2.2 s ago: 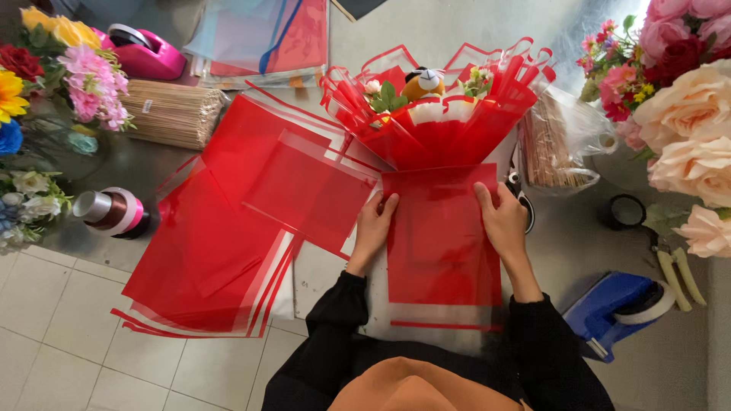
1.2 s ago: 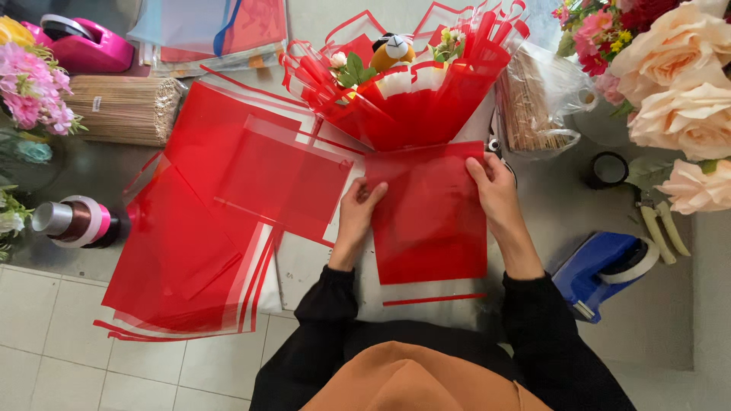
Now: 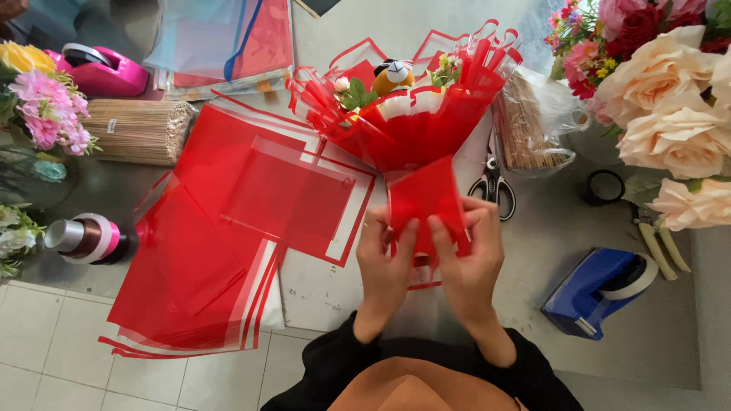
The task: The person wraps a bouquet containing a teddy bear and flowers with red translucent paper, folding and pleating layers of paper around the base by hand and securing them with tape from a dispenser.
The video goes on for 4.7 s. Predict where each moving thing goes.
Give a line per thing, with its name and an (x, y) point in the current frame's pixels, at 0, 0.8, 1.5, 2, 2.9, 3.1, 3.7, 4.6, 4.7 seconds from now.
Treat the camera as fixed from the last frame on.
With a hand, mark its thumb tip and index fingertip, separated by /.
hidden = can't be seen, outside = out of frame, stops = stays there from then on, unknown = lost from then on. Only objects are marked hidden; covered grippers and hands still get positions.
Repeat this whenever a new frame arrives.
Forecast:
red translucent wrapping sheet: (427, 215) (431, 242) (434, 254) (457, 235) (447, 246) (444, 244) (450, 237) (445, 248) (429, 236)
left hand: (420, 221)/(409, 216) (421, 262)/(412, 246) (428, 261)/(424, 254) (443, 236)/(427, 218) (432, 224)/(431, 194) (435, 219)/(424, 184) (444, 220)/(426, 176) (439, 183)/(426, 161) (419, 169)/(400, 153)
right hand: (435, 218)/(450, 229) (441, 268)/(446, 246) (446, 269)/(446, 263) (461, 235)/(456, 214) (454, 222)/(452, 199) (452, 226)/(453, 199) (452, 214)/(452, 191) (432, 179)/(433, 163) (463, 181)/(445, 164)

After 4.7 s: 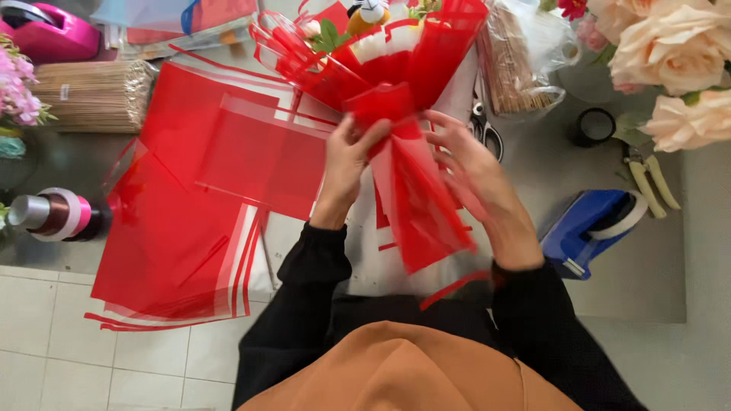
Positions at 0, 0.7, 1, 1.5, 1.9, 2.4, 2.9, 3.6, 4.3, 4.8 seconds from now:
red translucent wrapping sheet: (413, 188) (349, 166) (343, 166) (332, 178) (406, 200) (409, 209) (404, 184) (408, 178) (414, 187) (417, 199)
left hand: (398, 115)/(379, 102) (293, 115)/(293, 118) (279, 129)/(276, 124) (272, 135)/(263, 123) (385, 162)/(371, 148) (401, 178)/(357, 166) (390, 184)/(372, 153) (393, 195)/(380, 182) (406, 199)/(395, 196) (399, 215)/(389, 204)
right hand: (445, 125)/(428, 111) (437, 216)/(440, 217) (423, 256)/(457, 233) (441, 239)/(438, 234) (412, 181)/(409, 132) (416, 170)/(437, 151) (418, 181)/(422, 139) (417, 192)/(424, 188) (425, 203)/(429, 193) (415, 229)/(425, 206)

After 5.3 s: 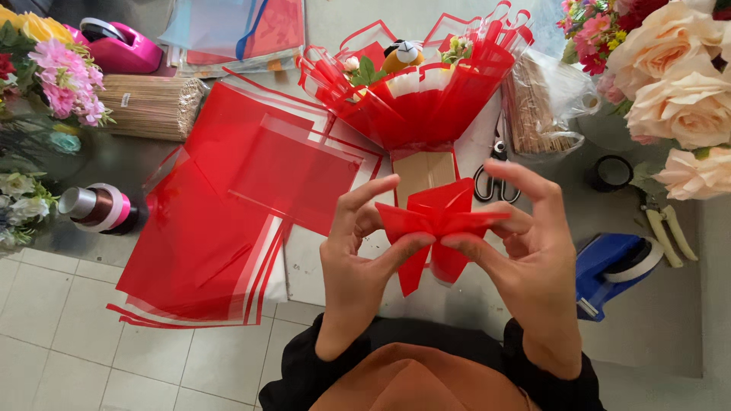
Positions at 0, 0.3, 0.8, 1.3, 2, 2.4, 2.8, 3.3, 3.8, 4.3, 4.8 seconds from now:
red translucent wrapping sheet: (436, 228) (433, 232) (432, 239) (439, 236) (365, 183) (359, 192) (358, 196) (362, 190) (434, 226) (452, 235) (447, 218)
left hand: (426, 236)/(390, 181) (422, 236)/(388, 182) (422, 227)/(413, 206) (448, 181)/(440, 168) (312, 141)/(310, 130) (315, 151)/(317, 147) (317, 152)/(314, 151) (321, 149)/(315, 144) (435, 189)/(426, 176) (443, 206)/(436, 197) (442, 196)/(435, 178)
right hand: (452, 239)/(495, 170) (447, 240)/(456, 215) (441, 229)/(444, 210) (453, 180)/(447, 148) (450, 252)/(456, 260) (411, 276)/(432, 261) (427, 252)/(424, 259) (481, 267)/(465, 220) (452, 193)/(450, 169) (472, 196)/(457, 177) (460, 189)/(458, 171)

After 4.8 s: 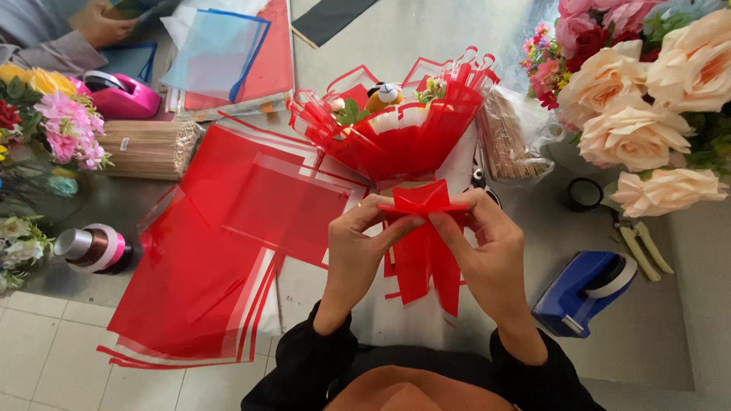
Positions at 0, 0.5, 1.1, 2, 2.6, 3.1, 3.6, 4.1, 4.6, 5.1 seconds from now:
red translucent wrapping sheet: (426, 242) (431, 246) (432, 249) (425, 257) (425, 255) (423, 257) (418, 255) (436, 252) (433, 256) (426, 205)
left hand: (420, 222)/(413, 206) (433, 225)/(427, 214) (432, 217)/(427, 201) (434, 218)/(431, 205) (435, 218)/(432, 202) (435, 217)/(433, 198) (426, 216)/(423, 203) (443, 223)/(439, 205) (439, 215)/(436, 200) (405, 165)/(397, 166)
right hand: (436, 215)/(433, 199) (442, 217)/(439, 209) (447, 213)/(442, 205) (437, 218)/(437, 205) (442, 210)/(446, 194) (434, 208)/(433, 195) (429, 220)/(428, 208) (437, 210)/(436, 198) (427, 204)/(426, 194) (533, 261)/(547, 246)

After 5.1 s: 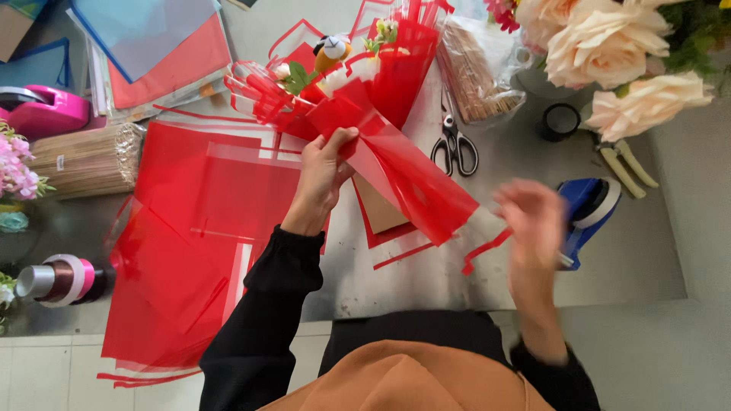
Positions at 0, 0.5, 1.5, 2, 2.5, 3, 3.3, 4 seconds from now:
red translucent wrapping sheet: (394, 166) (398, 168) (403, 202) (413, 207) (425, 203) (438, 203) (435, 202) (426, 206)
left hand: (362, 126)/(355, 128) (351, 123)/(347, 120) (397, 160)/(383, 153) (410, 164)/(395, 158) (419, 158)/(413, 144) (431, 164)/(430, 157) (427, 162)/(424, 143) (422, 172)/(411, 155)
right hand: (511, 205)/(524, 185) (466, 248)/(468, 246) (569, 255)/(570, 254) (558, 269)/(557, 276) (538, 297)/(539, 299) (452, 185)/(458, 165) (440, 169)/(454, 151) (421, 163)/(460, 120)

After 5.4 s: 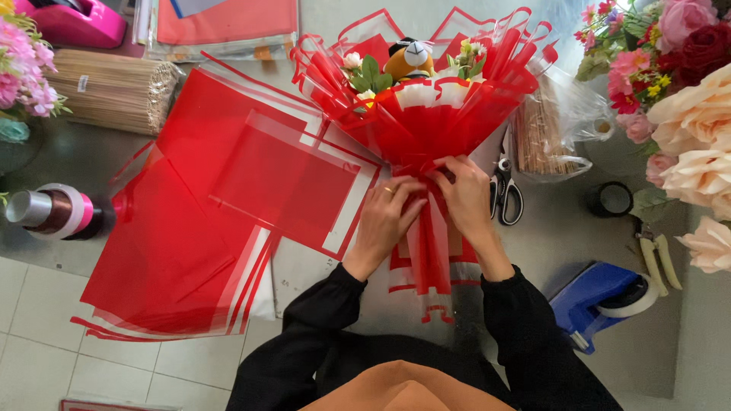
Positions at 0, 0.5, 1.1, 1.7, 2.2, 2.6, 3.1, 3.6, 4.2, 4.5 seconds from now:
left hand: (426, 199)/(422, 186) (419, 196)/(415, 180) (419, 190)/(418, 173) (417, 192)/(416, 174) (422, 182)/(416, 177) (418, 183)/(417, 172) (427, 183)/(420, 170) (426, 187)/(417, 168) stops
right hand: (430, 174)/(431, 164) (429, 170)/(449, 162) (422, 191)/(432, 175) (426, 182)/(435, 170) (426, 178)/(434, 172) (426, 179)/(434, 168) (426, 180)/(432, 166) (461, 186)/(458, 169) (594, 352)/(595, 335) (601, 346)/(588, 339)

